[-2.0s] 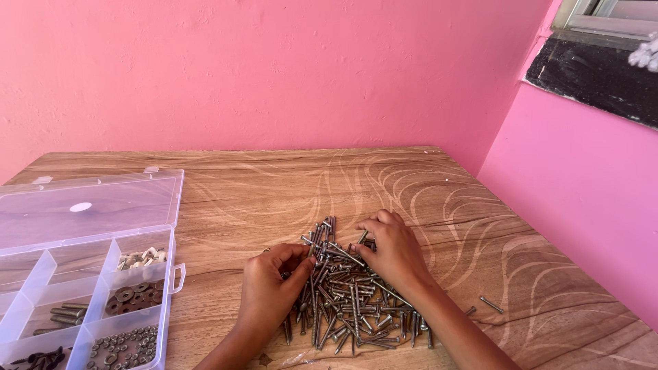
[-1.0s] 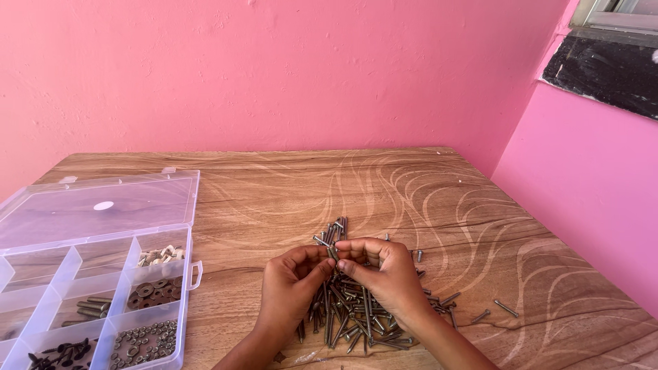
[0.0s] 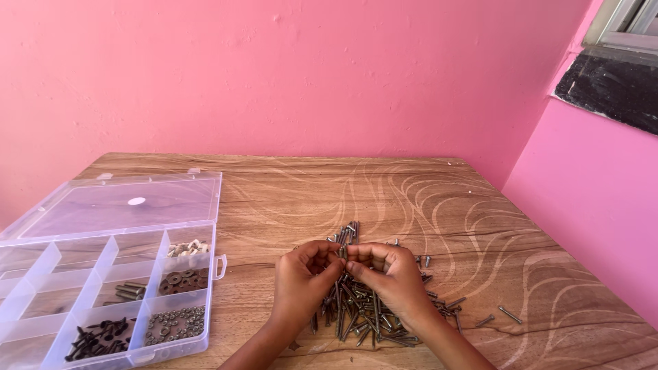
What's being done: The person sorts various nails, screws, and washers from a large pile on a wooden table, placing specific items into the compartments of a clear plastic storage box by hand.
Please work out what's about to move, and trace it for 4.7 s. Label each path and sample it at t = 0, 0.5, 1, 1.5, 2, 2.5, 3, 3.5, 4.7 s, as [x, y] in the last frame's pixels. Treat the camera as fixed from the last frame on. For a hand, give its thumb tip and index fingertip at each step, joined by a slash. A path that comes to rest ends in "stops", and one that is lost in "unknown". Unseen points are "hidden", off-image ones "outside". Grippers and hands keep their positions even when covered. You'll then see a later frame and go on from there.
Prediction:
short thick metal bolt: [345, 254] [277, 264] [146, 253] [121, 278] hidden hidden hidden hidden hidden
short thick metal bolt: [340, 252] [269, 241] [108, 260] [109, 283] hidden hidden hidden hidden hidden
left hand: [341, 263]/[340, 249] [267, 250]/[267, 236] [101, 253]/[94, 242] [91, 274]/[93, 266] [111, 261]/[108, 255] [97, 258]/[91, 259] [101, 255]/[93, 256] stops
right hand: [351, 265]/[346, 250] [284, 263]/[276, 243] [150, 262]/[147, 244] [139, 279]/[133, 274] [117, 271]/[124, 261] [124, 293]/[123, 280] [126, 301]/[127, 291] [125, 281]/[126, 278] [100, 349]/[112, 333]

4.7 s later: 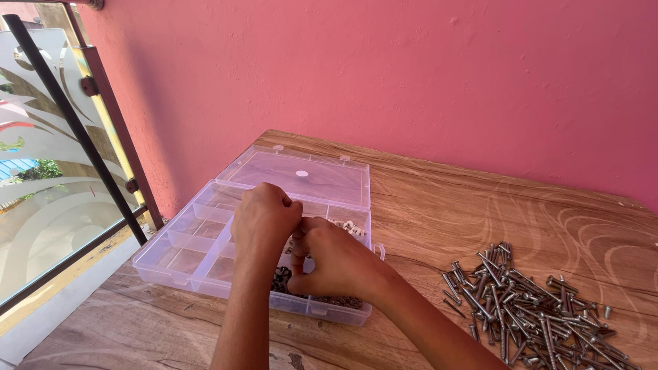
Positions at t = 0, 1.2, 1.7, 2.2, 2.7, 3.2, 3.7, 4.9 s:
left hand: [297, 208]/[288, 212] [512, 369]/[491, 272] [511, 360]/[492, 284] [508, 299]/[498, 276] [508, 301]/[503, 287] [490, 291]/[490, 280] [491, 292]/[493, 281] [495, 295]/[497, 284]
right hand: [299, 287]/[308, 278] [550, 288]/[538, 280] [602, 271]/[591, 262] [544, 307]/[540, 299] [517, 296]/[510, 293] [560, 285]/[556, 279] [561, 304]/[557, 296] [545, 315]/[554, 311]

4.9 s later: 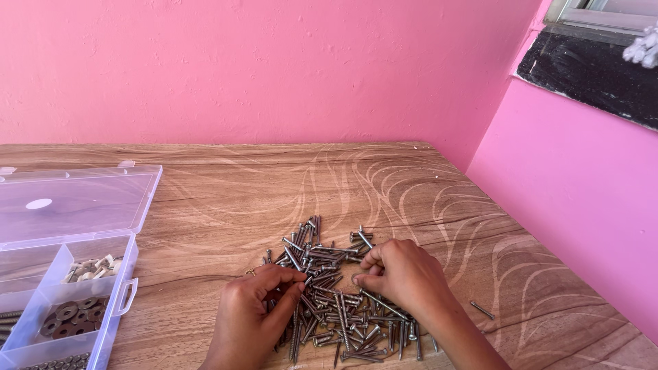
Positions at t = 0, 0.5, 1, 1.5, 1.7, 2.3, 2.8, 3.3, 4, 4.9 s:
flat metal washer: [356, 279] [353, 272] [341, 270] [329, 267] [324, 268] [218, 279] [100, 292] hidden hidden hidden
left hand: [299, 288]/[302, 274] [297, 287]/[302, 277] [297, 288]/[305, 275] [297, 286]/[304, 277] [294, 288]/[301, 281] [176, 282]/[187, 273] [54, 270]/[66, 256] [49, 277]/[64, 263] [7, 278]/[7, 256] outside
right hand: [358, 283]/[366, 274] [355, 276]/[362, 278] [345, 268]/[342, 265] [337, 271]/[332, 265] [332, 274]/[329, 259] [293, 295]/[284, 279] [106, 296]/[103, 283] [108, 290]/[113, 283] [44, 296]/[48, 287] outside

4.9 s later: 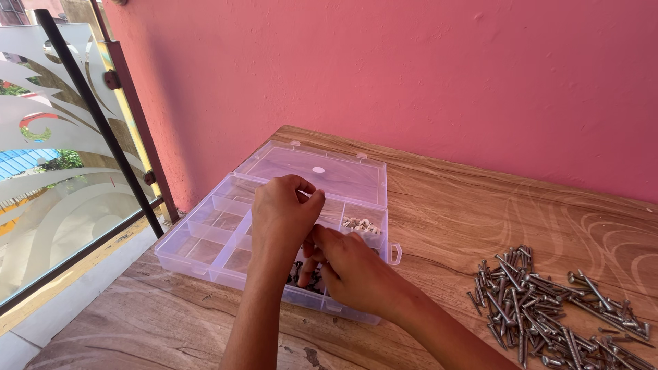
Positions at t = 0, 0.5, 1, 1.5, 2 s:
left hand: [318, 193]/[311, 194] [319, 193]/[312, 196] [318, 189]/[312, 192] [327, 194]/[320, 198] [490, 305]/[479, 282]
right hand: [328, 264]/[309, 254] [330, 263]/[306, 248] [299, 272]/[297, 264] [327, 257]/[324, 248] [545, 280]/[542, 271]

